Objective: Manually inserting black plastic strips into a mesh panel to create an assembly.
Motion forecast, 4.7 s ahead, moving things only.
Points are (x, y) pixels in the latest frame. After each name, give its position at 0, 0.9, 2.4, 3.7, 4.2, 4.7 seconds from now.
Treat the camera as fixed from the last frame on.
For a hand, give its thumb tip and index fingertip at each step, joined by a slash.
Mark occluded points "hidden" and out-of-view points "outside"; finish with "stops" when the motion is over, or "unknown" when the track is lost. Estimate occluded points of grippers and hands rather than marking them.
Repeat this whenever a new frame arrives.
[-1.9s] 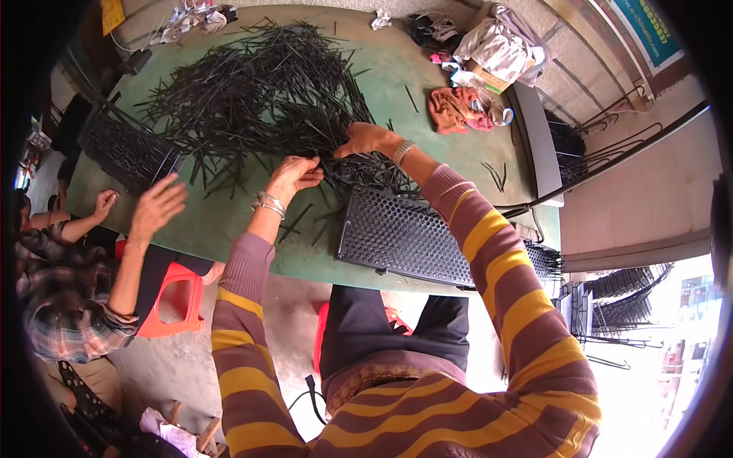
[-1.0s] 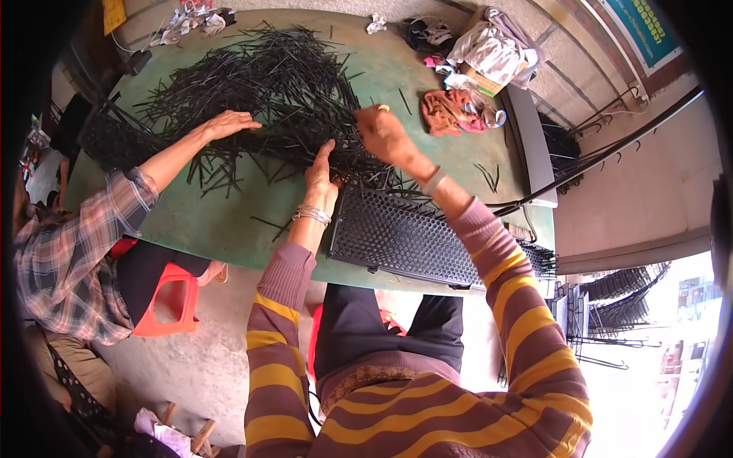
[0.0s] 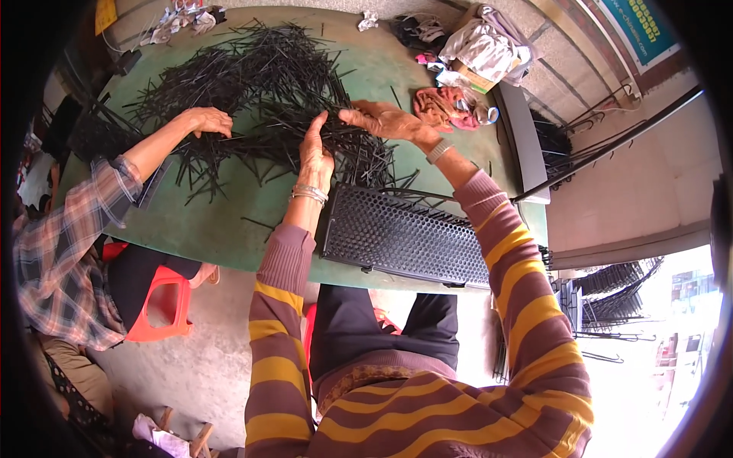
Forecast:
bundle of black plastic strips: (334, 135) (328, 129) (325, 143) (328, 127) (321, 131) (311, 138)
left hand: (323, 111)/(327, 113) (305, 95)/(311, 98) (291, 120)/(292, 126) (314, 97)/(323, 104) (306, 102)/(312, 109) (294, 106)/(301, 113)
right hand: (341, 118)/(350, 101) (364, 142)/(368, 138) (364, 158)/(375, 149) (334, 112)/(332, 102) (336, 109)/(338, 120) (314, 150)/(317, 131)

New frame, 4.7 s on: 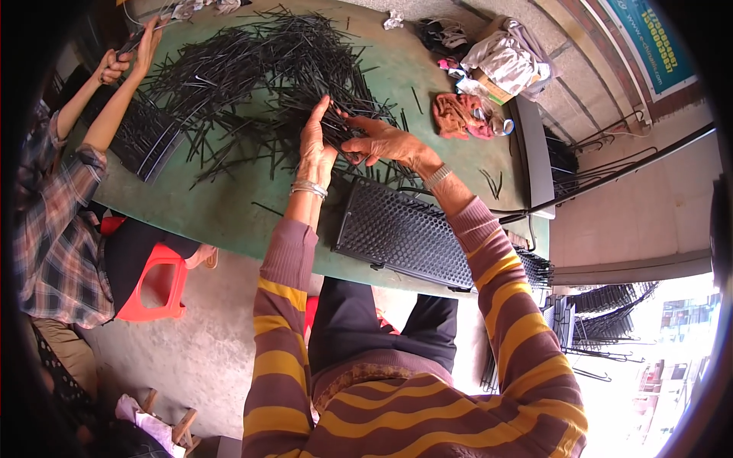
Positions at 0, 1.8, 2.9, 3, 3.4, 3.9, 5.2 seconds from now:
bundle of black plastic strips: (337, 129) (313, 151) (298, 138) (300, 140) (290, 131) (294, 146) (231, 197)
left hand: (323, 95)/(329, 102) (336, 158)/(314, 140) (304, 131)/(308, 127) (314, 131)/(308, 124) (314, 139)/(299, 126) (316, 157)/(305, 150) (248, 187)/(241, 185)
right hand: (341, 142)/(343, 123) (298, 114)/(295, 124) (311, 96)/(308, 115) (300, 103)/(303, 115) (300, 89)/(292, 103) (295, 107)/(280, 124) (321, 223)/(321, 196)

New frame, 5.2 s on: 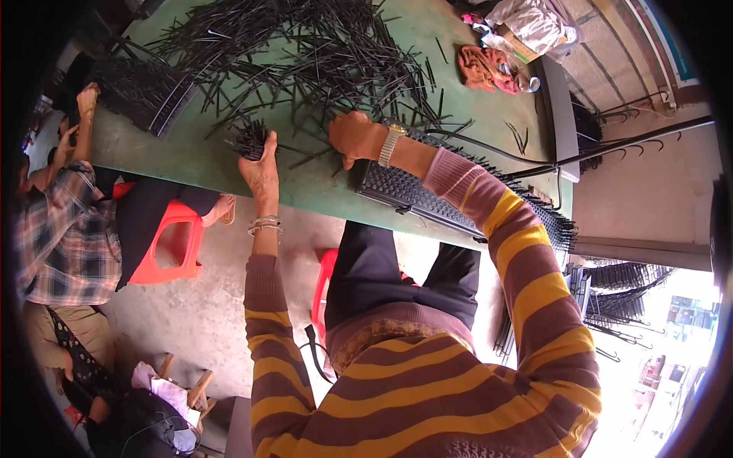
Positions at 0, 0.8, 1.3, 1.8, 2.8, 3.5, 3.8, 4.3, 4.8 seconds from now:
bundle of black plastic strips: (251, 142) (309, 120) (301, 108) (296, 121) (296, 141) (394, 192) (421, 215) stops
left hand: (269, 131)/(262, 129) (315, 90)/(324, 98) (327, 112)/(320, 110) (320, 121)/(314, 124) (315, 137)/(311, 136) (407, 174)/(413, 172) (438, 202)/(439, 207) (445, 210)/(444, 216) (447, 205)/(446, 208)
right hand: (345, 167)/(346, 141) (318, 96)/(320, 104) (321, 70)/(318, 81) (332, 101)/(334, 101) (497, 122)/(477, 121) (475, 140)/(473, 141) (467, 136)/(468, 134) (448, 149)/(454, 134) (476, 176)/(471, 171)

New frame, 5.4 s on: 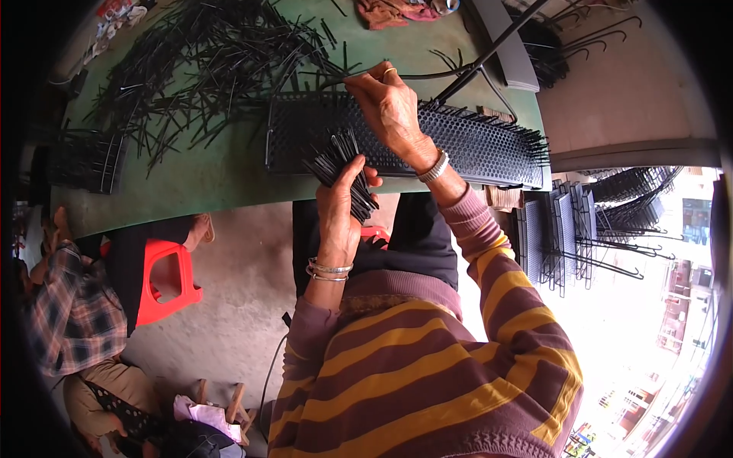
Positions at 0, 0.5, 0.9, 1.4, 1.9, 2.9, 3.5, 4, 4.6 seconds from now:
bundle of black plastic strips: (342, 173) (343, 170) (345, 169) (337, 170) (233, 242) (248, 239) (250, 247) (251, 224) (250, 230)
left hand: (360, 156)/(364, 164) (366, 156)/(367, 156) (369, 156)/(369, 155) (352, 154)/(357, 158) (246, 233)/(247, 238) (257, 226)/(261, 230) (256, 240)/(259, 242) (261, 216)/(264, 221) (255, 218)/(260, 224)
right hand: (357, 89)/(352, 81) (360, 135)/(360, 136) (371, 129)/(369, 130) (396, 82)/(396, 80) (379, 82)/(379, 79) (379, 74)/(374, 73) (368, 79)/(364, 78) (373, 74)/(367, 75) (368, 71)/(363, 70)

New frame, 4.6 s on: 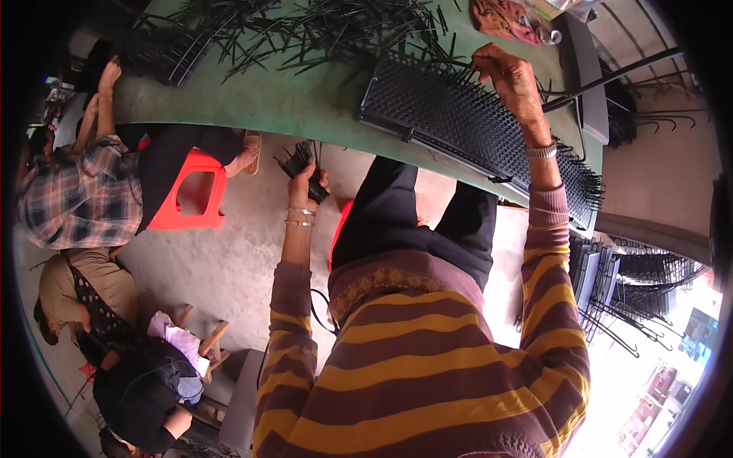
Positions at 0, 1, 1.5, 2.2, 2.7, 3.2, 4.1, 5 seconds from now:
bundle of black plastic strips: (305, 169) (336, 168) (346, 166) (352, 169) (325, 188) (291, 225) (283, 251) (279, 251)
few thin black plastic strips: hidden hidden hidden hidden (352, 148) (306, 171) (280, 210) (290, 209)
left hand: (314, 160)/(317, 168) (352, 159)/(352, 161) (363, 159)/(364, 162) (372, 162)/(374, 161) (342, 180)/(345, 183) (300, 213)/(307, 211) (290, 240)/(294, 242) (287, 239)/(289, 243)
right hand: (479, 63)/(475, 61) (477, 76)/(475, 68) (466, 79)/(467, 68) (384, 136)/(379, 141) (371, 125)/(368, 126) (318, 147)/(318, 151) (284, 184)/(284, 189) (292, 184)/(292, 187)

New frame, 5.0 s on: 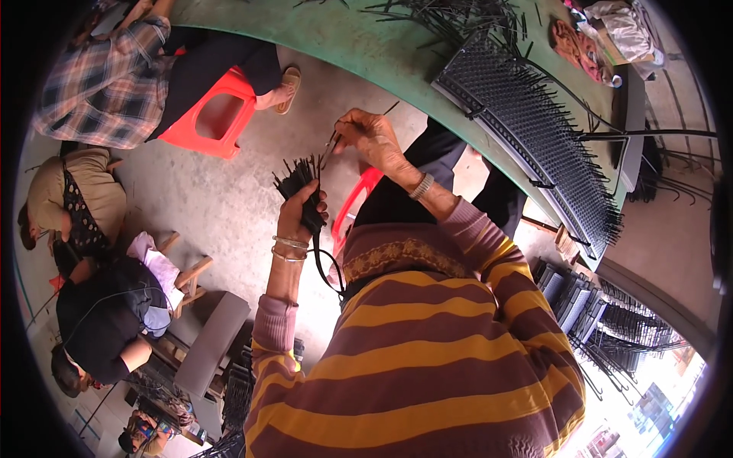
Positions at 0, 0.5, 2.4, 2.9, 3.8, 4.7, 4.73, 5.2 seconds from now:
bundle of black plastic strips: (301, 191) (304, 195) (485, 142) stops
few thin black plastic strips: (330, 149) (344, 137) (545, 88) (542, 82) (529, 75) (534, 76) (534, 76) (532, 70)
left hand: (313, 180)/(313, 186) (317, 185)/(316, 190) (504, 144)/(502, 156) (504, 144)/(502, 155) (503, 140)/(501, 150) (501, 138)/(500, 148) (501, 138)/(499, 148) (506, 139)/(506, 151)
right hand: (340, 124)/(339, 127) (360, 119)/(357, 121) (558, 86)/(556, 84) (555, 80)/(551, 78) (541, 73)/(539, 68) (549, 76)/(546, 70) (549, 76)/(546, 70) (542, 69)/(537, 64)

